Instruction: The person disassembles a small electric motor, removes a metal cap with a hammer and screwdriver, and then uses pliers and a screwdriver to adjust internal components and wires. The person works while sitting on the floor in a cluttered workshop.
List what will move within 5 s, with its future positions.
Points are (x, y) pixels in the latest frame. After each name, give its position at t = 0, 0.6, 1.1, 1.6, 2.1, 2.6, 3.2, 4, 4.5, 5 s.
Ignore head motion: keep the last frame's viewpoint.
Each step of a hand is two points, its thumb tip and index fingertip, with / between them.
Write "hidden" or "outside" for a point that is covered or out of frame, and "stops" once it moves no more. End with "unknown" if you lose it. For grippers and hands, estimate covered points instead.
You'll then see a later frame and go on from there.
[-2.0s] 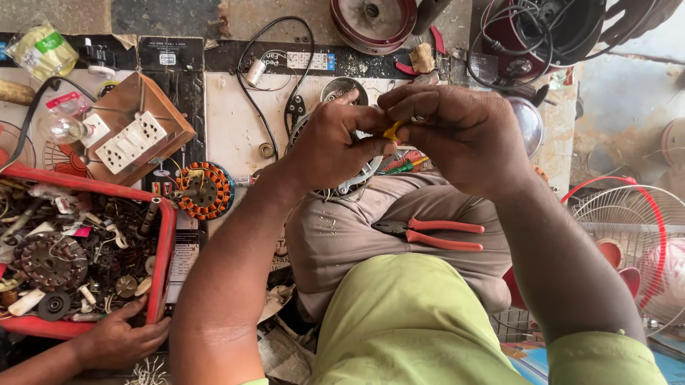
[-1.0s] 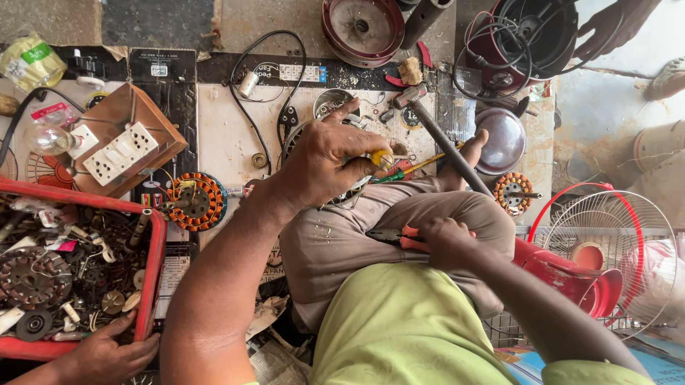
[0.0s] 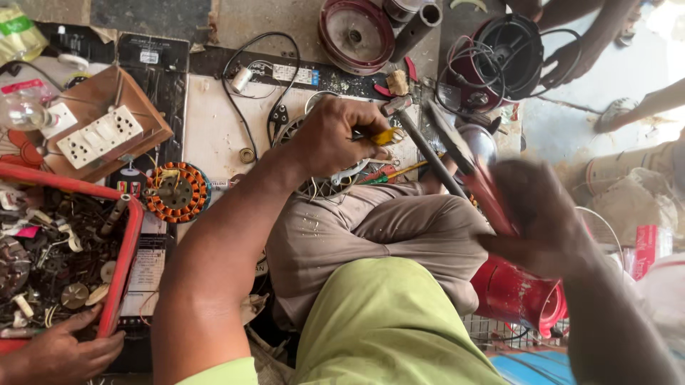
yellow-handled screwdriver: (382, 136) (374, 140) (386, 130) (385, 133) (383, 122) (382, 119) (377, 119) (372, 98) (357, 87) (448, 137)
red-handled pliers: (478, 180) (428, 151) (472, 98) (440, 132) (463, 103) (490, 63) (458, 97) (496, 119) (428, 245) (428, 245)
left hand: (386, 150)/(385, 139) (383, 149)/(384, 131) (382, 147)/(384, 130) (376, 146)/(379, 130) (379, 142)/(379, 128) (378, 140)/(374, 128) (376, 142)/(370, 132) (376, 123)/(374, 104) (345, 120)/(351, 99) (385, 153)/(370, 122)
right hand: (484, 242)/(495, 180) (456, 186)/(420, 137) (467, 164)/(467, 92) (452, 163)/(427, 115) (467, 144)/(444, 89) (477, 131)/(470, 46) (471, 144)/(441, 87) (487, 174)/(496, 111) (432, 245)/(428, 243) (449, 142)/(440, 143)

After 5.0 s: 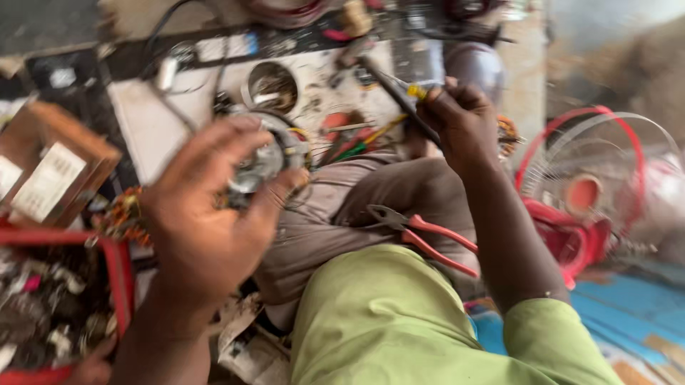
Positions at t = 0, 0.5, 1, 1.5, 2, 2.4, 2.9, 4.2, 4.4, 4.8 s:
yellow-handled screwdriver: (416, 92) (328, 121) (323, 125) (318, 129) (313, 133) (313, 133) hidden hidden hidden hidden
silver electric motor with wires: (260, 160) (265, 143) (265, 143) (263, 155) (237, 153) (243, 150) (260, 151) (269, 149) stops
small steel wrench: (348, 127) (351, 123) (354, 119) (353, 104) (352, 87) (341, 99) hidden (325, 147) (330, 143) (321, 148)
left hand: (301, 175)/(266, 141) (277, 175)/(222, 110) (275, 174)/(217, 113) (264, 188)/(241, 124) (248, 182)/(212, 114) (275, 178)/(224, 113) (287, 153)/(262, 123) (281, 113)/(269, 115) (287, 119)/(275, 116) (295, 125)/(280, 117)
right hand: (425, 93)/(416, 93) (335, 113)/(334, 103) (359, 119)/(356, 110) (339, 124)/(342, 111) (339, 100)/(336, 89) (358, 115)/(345, 104) (367, 155)/(350, 141) (344, 161)/(343, 167) (367, 149)/(357, 134) (353, 141)/(349, 132)

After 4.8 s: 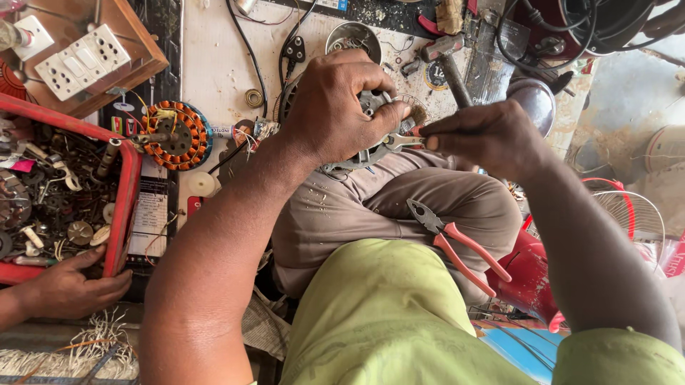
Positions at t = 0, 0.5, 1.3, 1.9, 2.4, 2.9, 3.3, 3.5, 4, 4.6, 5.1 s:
silver electric motor with wires: (362, 123) (369, 122) (366, 136) (352, 129) (354, 129) (355, 133) (372, 146) (371, 139) (345, 146) (372, 132) (338, 155)
small steel wrench: (407, 140) (408, 148) (401, 162) (410, 156) (397, 142) (399, 140) (408, 161) (403, 160) hidden hidden hidden
left hand: (404, 109)/(391, 96) (404, 106)/(388, 97) (399, 120)/(383, 116) (371, 93)/(354, 96) (384, 103)/(371, 98) (388, 110)/(375, 103) (404, 149)/(395, 139) (403, 143)/(395, 133) (381, 150)/(382, 134) (411, 161)/(414, 160) (379, 167)/(372, 154)
right hand: (436, 144)/(431, 134) (426, 154)/(435, 175) (419, 170)/(412, 184) (424, 181)/(409, 167) (421, 149)/(416, 138) (419, 144)/(413, 140) (418, 167)/(421, 173) (418, 170)/(420, 170) (355, 169)/(369, 170) (359, 164)/(355, 157) (361, 175)/(365, 165)

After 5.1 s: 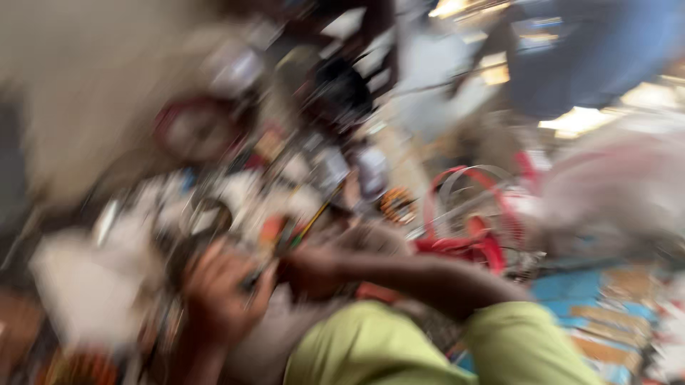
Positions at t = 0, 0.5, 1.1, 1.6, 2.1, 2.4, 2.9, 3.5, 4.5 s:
red-handled pliers: (375, 292) (375, 292) (375, 292) (375, 292) (375, 292) (375, 292) (375, 292) (393, 248) (337, 245)
silver electric motor with wires: (236, 280) (224, 266) (222, 266) (231, 254) (228, 257) (220, 246) (220, 246) (280, 252) (219, 179)
small steel wrench: hidden hidden hidden (289, 229) (268, 235) (286, 193) (298, 227) hidden hidden
left hand: (271, 266)/(259, 261) (251, 255)/(241, 250) (252, 249)/(237, 244) (232, 220)/(223, 222) (232, 215)/(221, 220) (243, 236)/(197, 204) (193, 291)/(266, 245) (242, 258)/(261, 236) (259, 202)/(195, 156)
right hand: (273, 283)/(274, 274) (273, 269)/(271, 267) (259, 245)/(250, 241) (304, 236)/(296, 223) (286, 231)/(275, 229) (288, 197)/(284, 199) (400, 237)/(388, 243) (427, 280)/(411, 274) (373, 284)/(354, 278)

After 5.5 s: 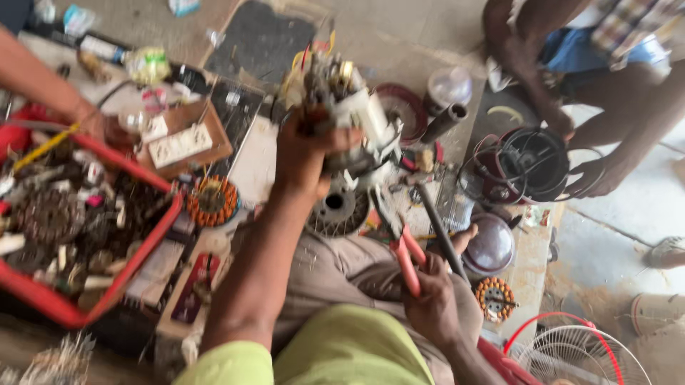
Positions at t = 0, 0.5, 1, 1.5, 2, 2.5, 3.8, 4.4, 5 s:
red-handled pliers: (401, 242) (393, 263) (425, 275) (419, 280) (459, 242) (408, 251) (394, 233) (456, 251) (406, 259)
silver electric motor with wires: (348, 123) (345, 145) (328, 187) (306, 195) (343, 161) (369, 158) (367, 159) (361, 135) (358, 134)
left hand: (351, 136)/(335, 109) (342, 172)/(344, 118) (301, 201)/(331, 134) (270, 187)/(302, 133) (298, 146)/(343, 119) (316, 149)/(371, 125) (337, 141)/(364, 128) (375, 166)/(362, 109) (360, 158)/(355, 107)
right hand: (404, 295)/(400, 286) (395, 327)/(391, 328) (407, 320)/(405, 308) (406, 317)/(424, 286) (422, 288)/(426, 245) (389, 278)/(385, 253) (389, 269)/(389, 250) (455, 303)/(449, 288) (411, 315)/(401, 310)

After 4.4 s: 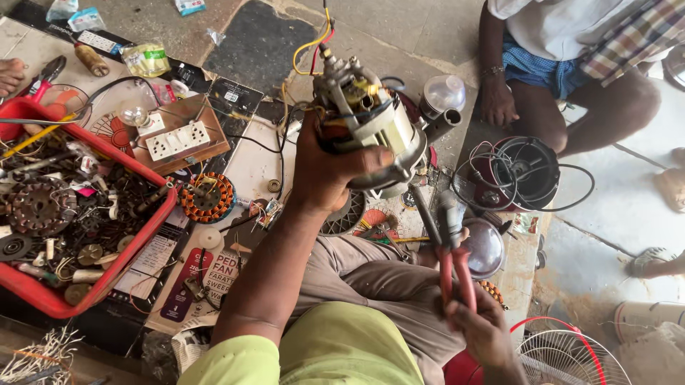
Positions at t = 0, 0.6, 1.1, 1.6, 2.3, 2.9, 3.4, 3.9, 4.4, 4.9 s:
red-handled pliers: (453, 251) (402, 258) (389, 265) (392, 243) (388, 258) (394, 245) (509, 271) (499, 223) (421, 223) (529, 224)
silver electric motor with wires: (367, 128) (364, 128) (338, 104) (341, 106) (341, 117) (345, 117) (363, 162) (370, 184) (372, 189) (365, 188)
left hand: (381, 158)/(369, 103) (366, 150)/(361, 102) (332, 111)/(333, 97) (336, 123)/(340, 82) (327, 128)/(337, 86) (340, 137)/(342, 109) (366, 212)/(366, 117) (361, 230)/(369, 140) (354, 235)/(365, 153) (358, 230)/(362, 170)
right hand: (450, 303)/(444, 288) (407, 314)/(397, 309) (396, 320)/(388, 308) (397, 304)/(388, 286) (396, 289)/(384, 270) (403, 325)/(404, 320) (498, 343)/(485, 285) (505, 283)/(510, 215) (443, 270)/(434, 223) (508, 271)/(514, 237)

